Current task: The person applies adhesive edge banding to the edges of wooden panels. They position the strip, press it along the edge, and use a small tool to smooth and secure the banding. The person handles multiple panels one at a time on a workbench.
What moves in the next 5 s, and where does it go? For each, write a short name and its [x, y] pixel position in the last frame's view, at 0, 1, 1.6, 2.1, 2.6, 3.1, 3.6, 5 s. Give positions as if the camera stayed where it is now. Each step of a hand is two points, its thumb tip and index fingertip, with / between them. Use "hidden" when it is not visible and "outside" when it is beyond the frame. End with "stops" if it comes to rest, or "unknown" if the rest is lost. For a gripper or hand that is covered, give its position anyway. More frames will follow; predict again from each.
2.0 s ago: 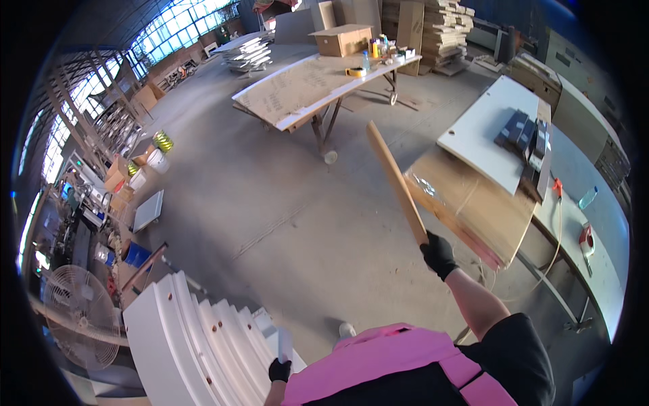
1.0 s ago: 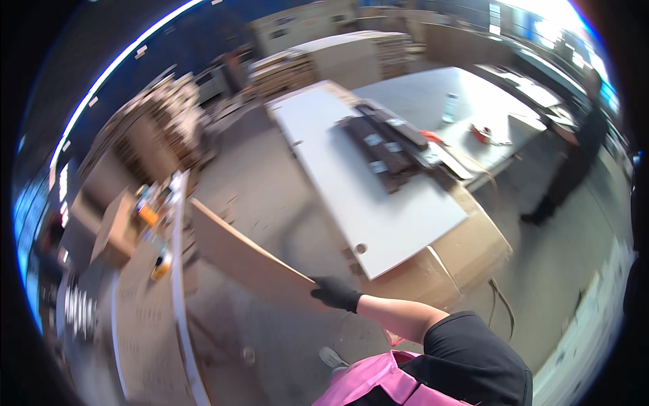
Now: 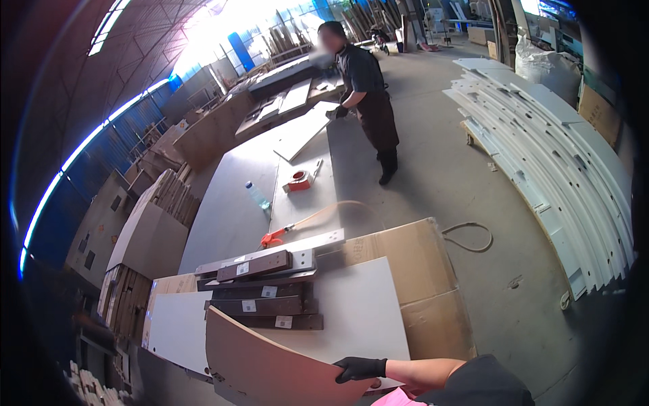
brown cardboard sheet: [274, 367] [195, 394] [163, 401] outside outside hidden hidden hidden
small white drilled panel: hidden outside outside outside outside outside [196, 361] [328, 341]
left hand: outside outside outside outside outside outside [196, 359]/[196, 354] [333, 362]/[332, 337]
right hand: [336, 383]/[324, 377] [220, 402]/[220, 398] [169, 395]/[167, 395] outside outside outside outside outside

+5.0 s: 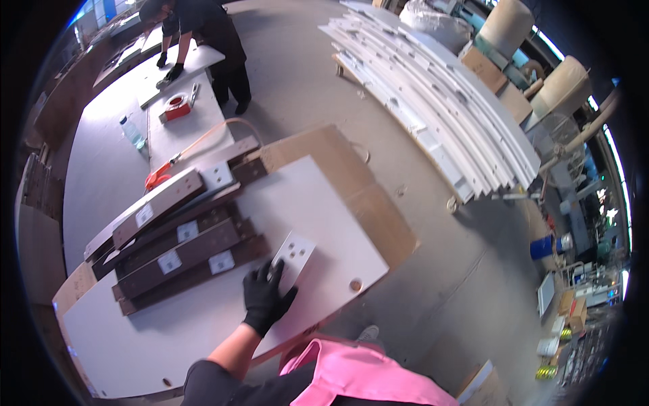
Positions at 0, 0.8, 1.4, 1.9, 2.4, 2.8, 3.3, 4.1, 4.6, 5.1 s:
small white drilled panel: [290, 261] [323, 259] [312, 264] [293, 273] [300, 267] stops
metal scraper blade: [194, 95] [194, 95] [194, 95] [194, 95] [194, 95] [193, 100] [213, 97] [322, 92] [305, 97] [335, 222]
left hand: [293, 291]/[280, 261] [311, 273]/[283, 284] [294, 287]/[284, 311] [286, 303]/[285, 330] [387, 272]/[394, 292] [414, 203]/[427, 221] [400, 216]/[407, 234] [360, 232]/[356, 250] [440, 202]/[443, 219] [469, 236]/[473, 247]
right hand: [412, 365]/[410, 366] [469, 236]/[469, 238] [438, 172]/[435, 174] [360, 127]/[360, 125] [223, 108]/[216, 109] [198, 109]/[191, 112] [214, 113]/[215, 114] [322, 105]/[325, 107] [278, 104]/[279, 114] [313, 234]/[311, 241]

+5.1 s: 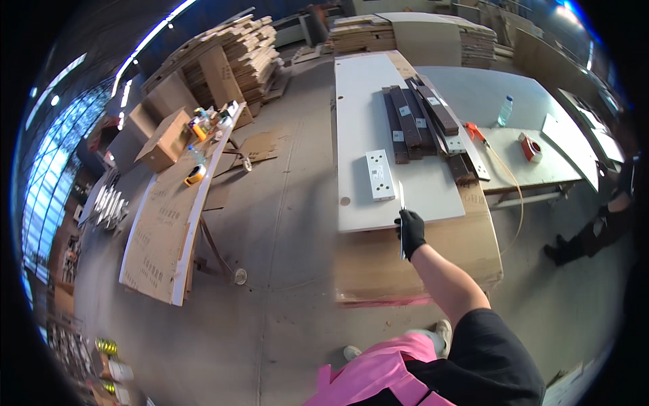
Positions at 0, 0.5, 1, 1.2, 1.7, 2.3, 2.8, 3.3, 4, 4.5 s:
small white drilled panel: [380, 175] [380, 175] [380, 175] [380, 175] [355, 120] [364, 125] [364, 145] [364, 134] stops
metal scraper blade: [403, 218] [400, 204] [378, 153] [374, 148] [373, 127] [379, 120] [376, 133] [374, 127] [376, 116] [366, 120]
left hand: [294, 404]/[279, 399] [253, 350]/[245, 346] [232, 255]/[228, 247] [247, 209]/[246, 201] [341, 137]/[351, 122] [352, 130]/[367, 123] [354, 134]/[369, 128] [354, 127]/[368, 125] [356, 126]/[371, 121] [356, 123]/[371, 118]
right hand: [402, 210]/[398, 212] [405, 202]/[411, 201] [386, 166]/[394, 164] [383, 160]/[391, 158] [381, 142]/[387, 143] [380, 147]/[387, 149] [374, 165]/[384, 164] [372, 160]/[381, 157] [378, 153]/[383, 147] [366, 154]/[373, 146]

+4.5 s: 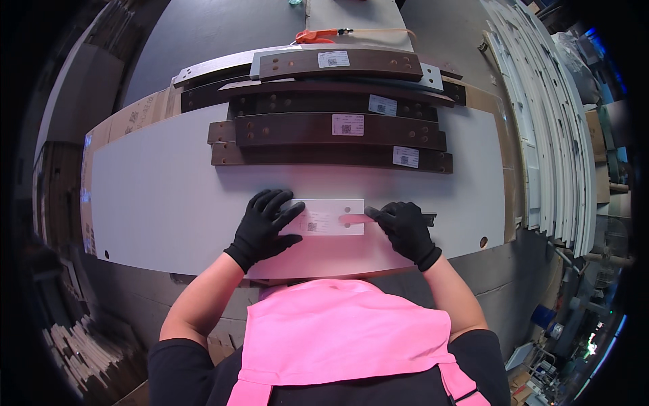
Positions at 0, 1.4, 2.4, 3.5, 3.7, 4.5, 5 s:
small white drilled panel: [323, 216] [331, 212] [331, 208] [249, 191] [257, 200] [258, 204] [277, 200]
metal scraper blade: [380, 218] [343, 236] [293, 239] [280, 236] [285, 229] [294, 229] [299, 237]
left hand: [296, 236]/[301, 205] [291, 200]/[314, 202] [291, 200]/[314, 198] [220, 223]/[235, 194] [233, 223]/[248, 193] [239, 227]/[251, 192] [259, 222]/[261, 191]
right hand: [381, 221]/[365, 208] [346, 246]/[339, 227] [286, 241]/[277, 222] [288, 242]/[277, 227] [288, 233]/[275, 220] [294, 235]/[284, 216] [304, 242]/[298, 223]

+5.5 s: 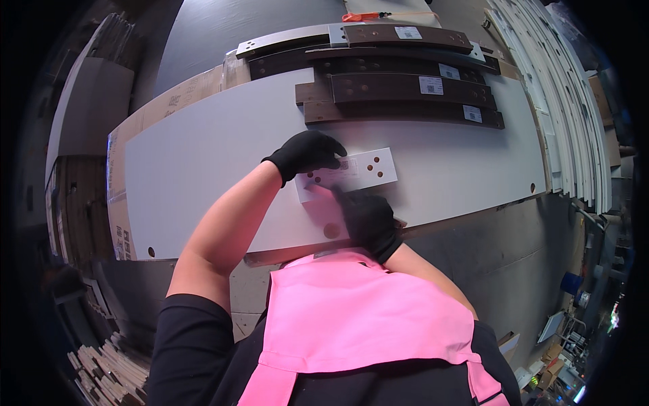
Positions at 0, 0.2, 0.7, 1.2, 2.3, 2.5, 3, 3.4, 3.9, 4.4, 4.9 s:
small white drilled panel: [346, 174] [346, 174] [348, 171] [346, 184] [338, 169] [338, 169] [340, 167] [345, 166] [321, 177] stops
metal scraper blade: [345, 201] [318, 212] [347, 204] [434, 200] [394, 153] [386, 150] [401, 171] [326, 222] [403, 187] [411, 189] [406, 174]
left hand: [334, 165]/[340, 156] [337, 165]/[341, 157] [338, 162]/[339, 153] [302, 202]/[317, 178] [308, 186]/[320, 164] [308, 187]/[318, 164] [326, 163]/[319, 160] [322, 176]/[332, 156] [298, 205]/[329, 187] [340, 201]/[348, 169] [349, 201]/[350, 165]
right hand: [345, 204]/[333, 189] [319, 212]/[307, 196] [344, 206]/[336, 193] [432, 213]/[431, 191] [399, 160]/[386, 145] [390, 154]/[375, 141] [401, 180]/[392, 165] [331, 224]/[318, 216] [403, 199]/[400, 179] [412, 199]/[412, 179] [405, 186]/[404, 169]

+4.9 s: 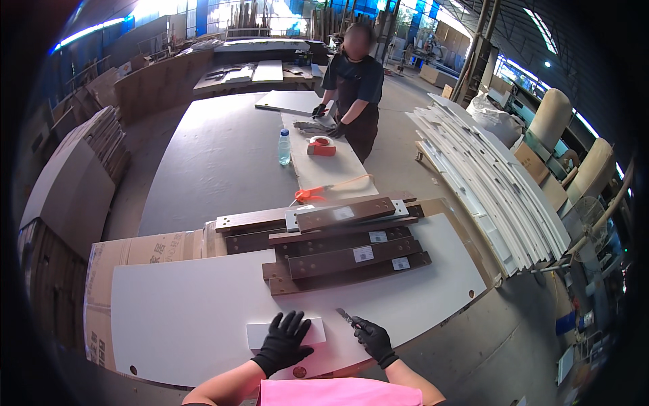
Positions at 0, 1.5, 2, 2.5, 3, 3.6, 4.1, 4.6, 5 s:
small white drilled panel: [286, 333] [293, 331] [306, 324] [302, 328] [307, 324] [184, 320] [186, 326] stops
metal scraper blade: [355, 323] [340, 331] [331, 333] [291, 366] [386, 326] [383, 327] [379, 330] [383, 327] [419, 323]
long dark brown labelled panel: [355, 256] [355, 256] [355, 256] [355, 256] [355, 256] [355, 256] [355, 257] [355, 256] [358, 272]
left hand: [311, 349]/[308, 322] [276, 349]/[278, 324] [286, 341]/[290, 322] [276, 328]/[293, 321] [307, 349]/[298, 316] [196, 338]/[178, 313] [319, 272]/[327, 254] [306, 284]/[305, 256] [298, 308]/[306, 279]
right hand: [356, 332]/[353, 319] [342, 330]/[329, 324] [335, 335]/[327, 324] [288, 368]/[282, 362] [385, 325]/[384, 312] [383, 320]/[379, 310] [379, 322]/[376, 311] [386, 320]/[379, 310] [420, 313]/[416, 303]

